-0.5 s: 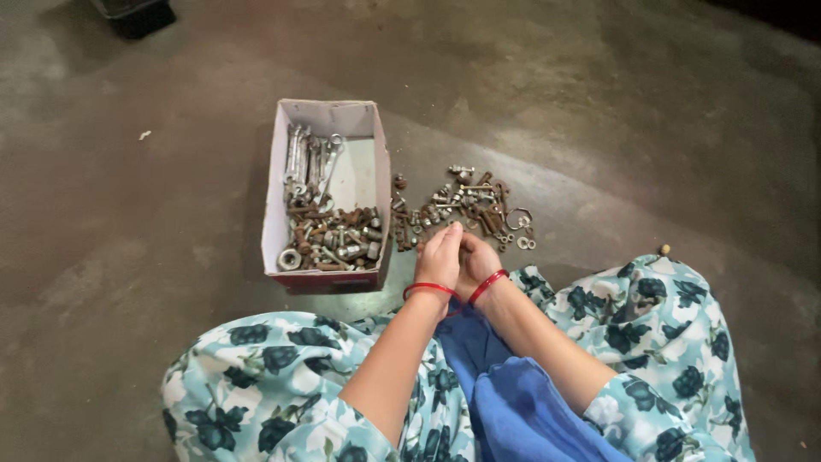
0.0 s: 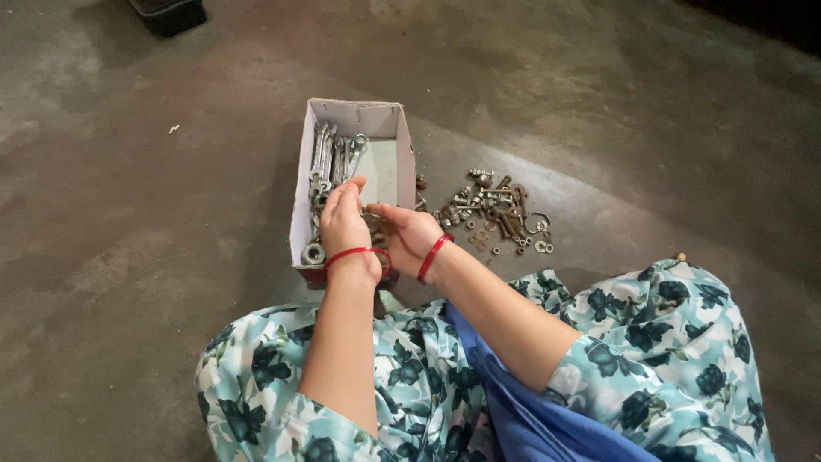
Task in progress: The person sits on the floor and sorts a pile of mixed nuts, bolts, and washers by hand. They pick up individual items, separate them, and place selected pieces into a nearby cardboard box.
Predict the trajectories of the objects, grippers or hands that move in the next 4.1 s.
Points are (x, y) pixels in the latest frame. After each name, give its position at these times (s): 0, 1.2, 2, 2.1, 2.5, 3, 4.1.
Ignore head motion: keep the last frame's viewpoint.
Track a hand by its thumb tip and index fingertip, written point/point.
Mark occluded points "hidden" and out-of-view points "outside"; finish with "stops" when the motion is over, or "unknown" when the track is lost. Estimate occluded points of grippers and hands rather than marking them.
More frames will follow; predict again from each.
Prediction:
left hand: (350, 187)/(360, 176) (464, 229)/(476, 235) stops
right hand: (384, 205)/(359, 207) (522, 227)/(524, 221) (509, 238)/(515, 237) (507, 238)/(513, 239) (511, 234)/(510, 227) (508, 236)/(502, 236) (502, 247)/(499, 238)

